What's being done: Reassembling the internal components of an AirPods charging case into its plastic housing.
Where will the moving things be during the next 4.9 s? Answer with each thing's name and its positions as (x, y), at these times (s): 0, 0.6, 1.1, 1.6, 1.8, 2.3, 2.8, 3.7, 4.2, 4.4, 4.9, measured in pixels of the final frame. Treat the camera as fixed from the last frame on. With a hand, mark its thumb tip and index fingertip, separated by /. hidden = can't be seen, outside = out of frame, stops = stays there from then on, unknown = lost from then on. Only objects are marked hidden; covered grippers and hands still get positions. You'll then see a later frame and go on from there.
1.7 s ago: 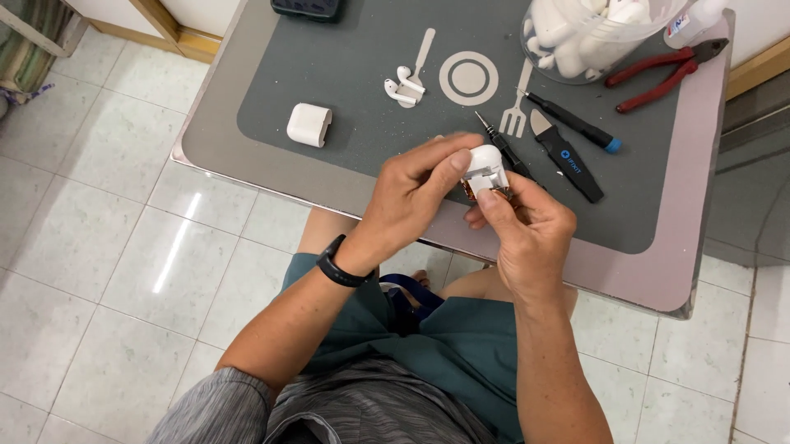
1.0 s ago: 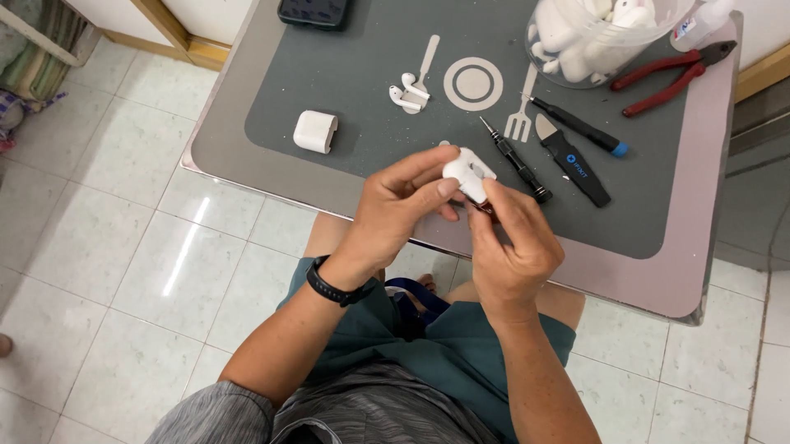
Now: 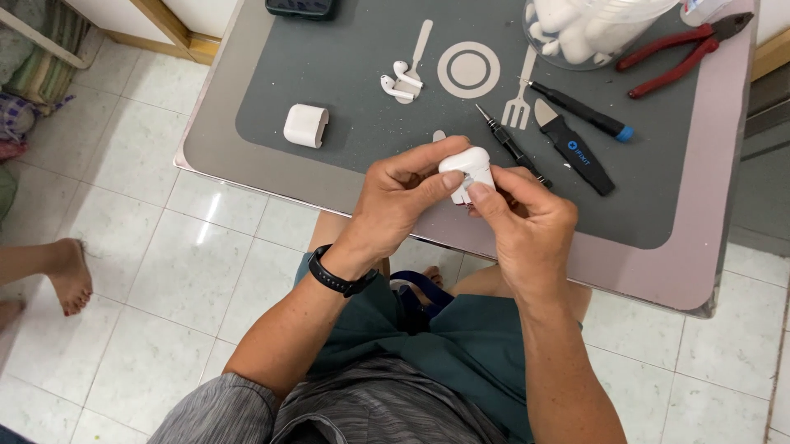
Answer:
white AirPods case inner assembly with lid and circuit board: (467, 174) (468, 176) (475, 174) (484, 179) (483, 189) (472, 176) (480, 187) (474, 177) (481, 180) (484, 186) (478, 184)
left hand: (458, 176)/(461, 139) (460, 180)/(468, 144) (464, 186)/(473, 133) (478, 211)/(490, 140) (469, 203)/(485, 146) (471, 175)/(474, 147) (462, 171)/(481, 161) (461, 179)/(462, 142) (462, 186)/(469, 150) (459, 176)/(478, 146) (455, 194)/(469, 148)
right hand: (473, 185)/(480, 167) (475, 185)/(479, 175) (481, 183)/(482, 174) (497, 184)/(497, 175) (503, 179)/(488, 169) (476, 202)/(488, 168) (482, 200)/(486, 176) (483, 193)/(496, 167) (487, 195)/(501, 170) (483, 200)/(503, 173) (477, 200)/(480, 187)

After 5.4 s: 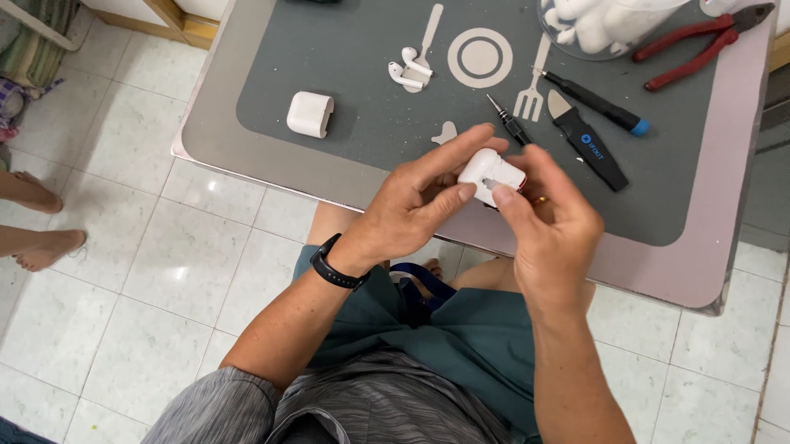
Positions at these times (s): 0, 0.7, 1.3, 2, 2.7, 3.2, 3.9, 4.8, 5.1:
white AirPods case inner assembly with lid and circuit board: (491, 176) (501, 181) (500, 176) (497, 168) (509, 179) (480, 152) (481, 152) (474, 148) (469, 139)
left hand: (477, 186)/(490, 125) (491, 197)/(508, 139) (492, 204)/(501, 138) (500, 175)/(498, 143) (489, 167)/(505, 137) (468, 158)/(464, 109) (475, 165)/(468, 118) (455, 144)/(461, 111) (447, 139)/(456, 113)
right hand: (496, 186)/(524, 152) (499, 188)/(508, 174) (522, 177)/(522, 161) (499, 199)/(491, 187) (507, 194)/(496, 212) (533, 183)/(504, 168) (506, 170)/(499, 178) (478, 189)/(512, 140) (460, 171)/(497, 125)

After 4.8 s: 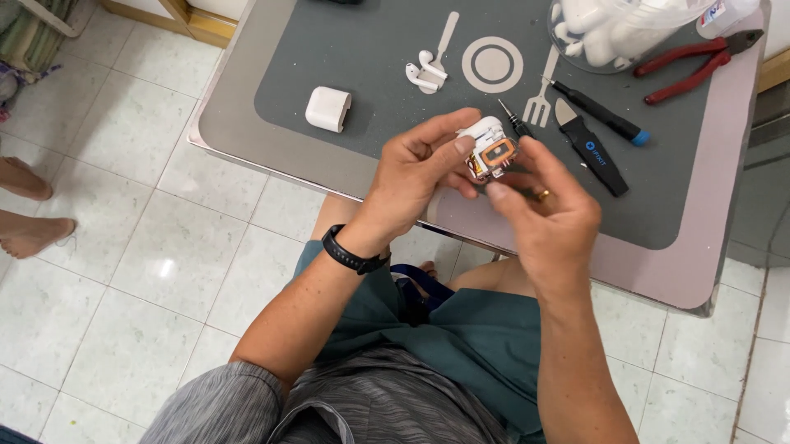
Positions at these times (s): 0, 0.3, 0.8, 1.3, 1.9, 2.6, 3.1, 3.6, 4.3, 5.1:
white AirPods case inner assembly with lid and circuit board: (488, 148) (484, 140) (508, 134) (506, 150) (510, 154) (506, 161) (504, 164) (493, 170) (490, 177) (489, 181)
left hand: (471, 143)/(477, 113) (464, 138)/(472, 114) (500, 156)/(489, 167) (490, 136)/(492, 119) (491, 170)/(491, 121) (492, 166)/(502, 138) (487, 171)/(506, 167) (474, 175)/(493, 155) (478, 185)/(486, 152) (480, 191)/(490, 152)
right hand: (490, 188)/(524, 143) (474, 169)/(512, 128) (529, 145)/(535, 111) (506, 163)/(522, 130) (505, 172)/(520, 137) (498, 180)/(513, 141) (500, 184)/(509, 146) (488, 193)/(498, 153) (489, 194)/(499, 160) (484, 194)/(498, 166)

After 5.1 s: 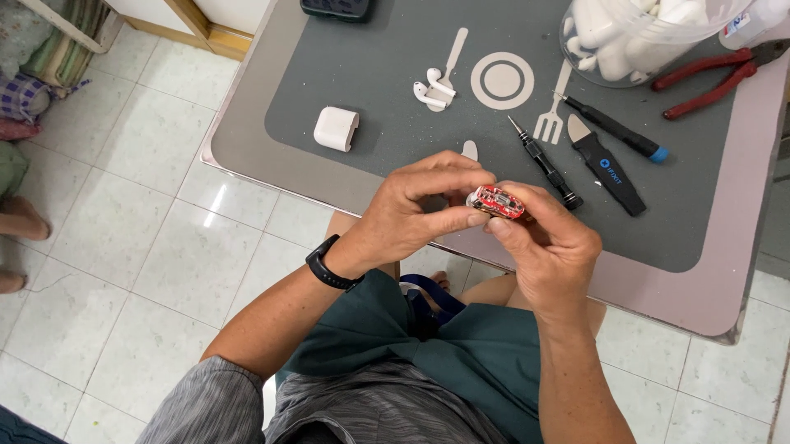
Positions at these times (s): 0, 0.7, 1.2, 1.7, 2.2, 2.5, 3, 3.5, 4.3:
white AirPods case inner assembly with lid and circuit board: (495, 203) (493, 208) (499, 215) (502, 219) (498, 212) (493, 214) (490, 211) stops
left hand: (486, 215)/(495, 176) (486, 213)/(496, 174) (489, 223)/(503, 186) (489, 223)/(502, 192) (486, 218)/(499, 176) (483, 205)/(501, 171) (484, 200)/(500, 169) (473, 194)/(493, 171) (473, 203)/(491, 175)
right hand: (491, 216)/(505, 187) (490, 219)/(505, 189) (500, 225)/(511, 197) (485, 227)/(506, 194) (505, 222)/(512, 184) (513, 214)/(509, 182) (491, 217)/(513, 182) (476, 224)/(506, 179) (472, 233)/(496, 180)

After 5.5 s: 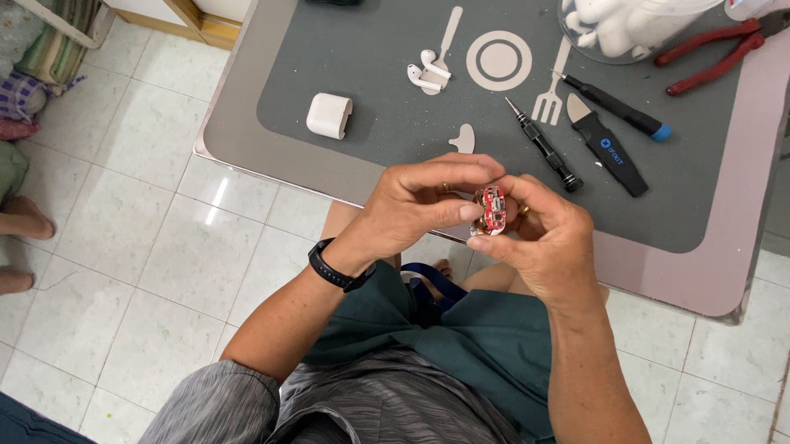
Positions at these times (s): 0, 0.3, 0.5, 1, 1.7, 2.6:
right hand: (462, 244)/(485, 187) (471, 241)/(491, 189) (487, 219)/(499, 175) (500, 205)/(499, 179) (486, 204)/(498, 185) (480, 203)/(489, 181)

